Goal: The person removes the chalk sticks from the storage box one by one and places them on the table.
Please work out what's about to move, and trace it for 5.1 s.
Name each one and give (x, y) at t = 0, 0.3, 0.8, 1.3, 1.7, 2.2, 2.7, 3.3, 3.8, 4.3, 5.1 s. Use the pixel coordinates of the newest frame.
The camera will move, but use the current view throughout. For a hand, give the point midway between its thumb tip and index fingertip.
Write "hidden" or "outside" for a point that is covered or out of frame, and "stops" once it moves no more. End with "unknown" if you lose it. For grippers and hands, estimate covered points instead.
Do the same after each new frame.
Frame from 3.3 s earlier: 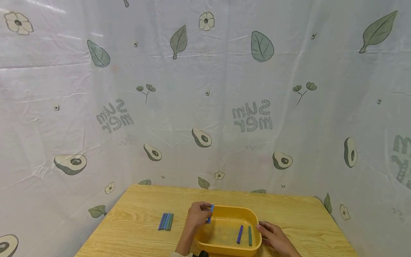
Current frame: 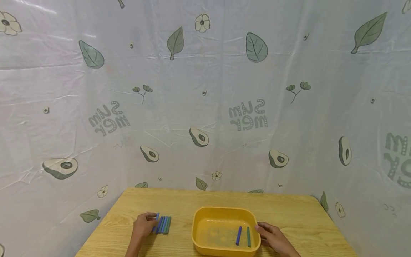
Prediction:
left hand: (161, 219) (160, 219) (160, 220) (161, 220) (162, 216) (173, 213) (184, 210) (197, 209) (207, 209) (220, 211) (231, 217)

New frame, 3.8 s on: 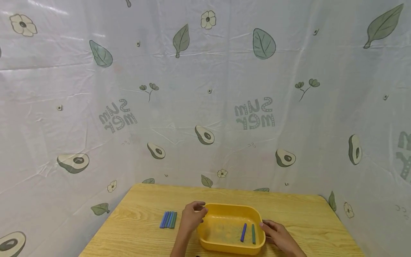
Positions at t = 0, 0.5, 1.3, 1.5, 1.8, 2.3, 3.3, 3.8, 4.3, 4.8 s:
dark blue chalk stick: (243, 232) (243, 232) (243, 232) (243, 232) (243, 232) (243, 232) (242, 234) (243, 234) (243, 230) (230, 217)
left hand: (211, 207) (224, 209) (235, 215) (239, 218) (244, 220) (248, 225) (247, 230) (247, 228) (248, 224) (235, 213)

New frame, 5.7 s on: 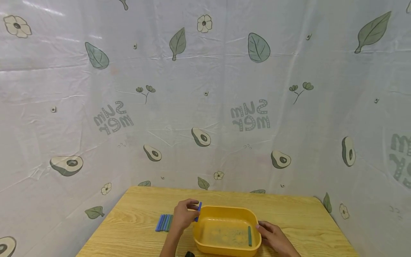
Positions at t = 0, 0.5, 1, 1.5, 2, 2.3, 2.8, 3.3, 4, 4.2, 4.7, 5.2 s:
dark blue chalk stick: (198, 211) (190, 213) (180, 217) (166, 217) (158, 218) (157, 220) (155, 222) stops
left hand: (204, 208) (195, 210) (185, 214) (172, 214) (163, 214) (161, 215) (160, 218) (160, 219) (161, 220) (161, 219) (162, 214) (171, 212)

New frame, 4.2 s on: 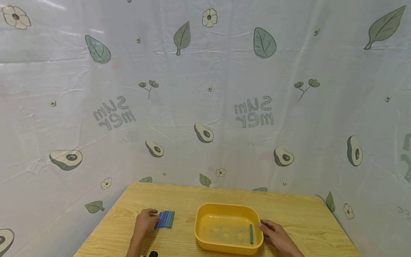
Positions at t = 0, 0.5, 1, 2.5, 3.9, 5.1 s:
left hand: (163, 215) (165, 210) (174, 208) (210, 207) (245, 216) (257, 229)

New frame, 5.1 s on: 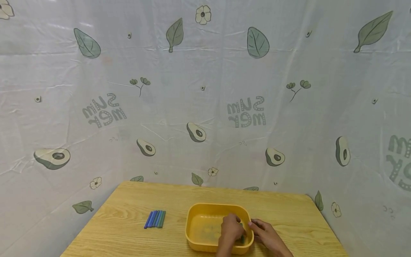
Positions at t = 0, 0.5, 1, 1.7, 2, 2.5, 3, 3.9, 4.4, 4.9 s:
green chalk stick: (242, 233) (243, 231) (243, 231) (241, 231) (235, 227) (223, 219) (209, 215) (178, 213) (163, 212) (150, 214)
left hand: (248, 228) (247, 228) (248, 227) (247, 227) (240, 224) (228, 216) (215, 211) (183, 209) (167, 210) (155, 212)

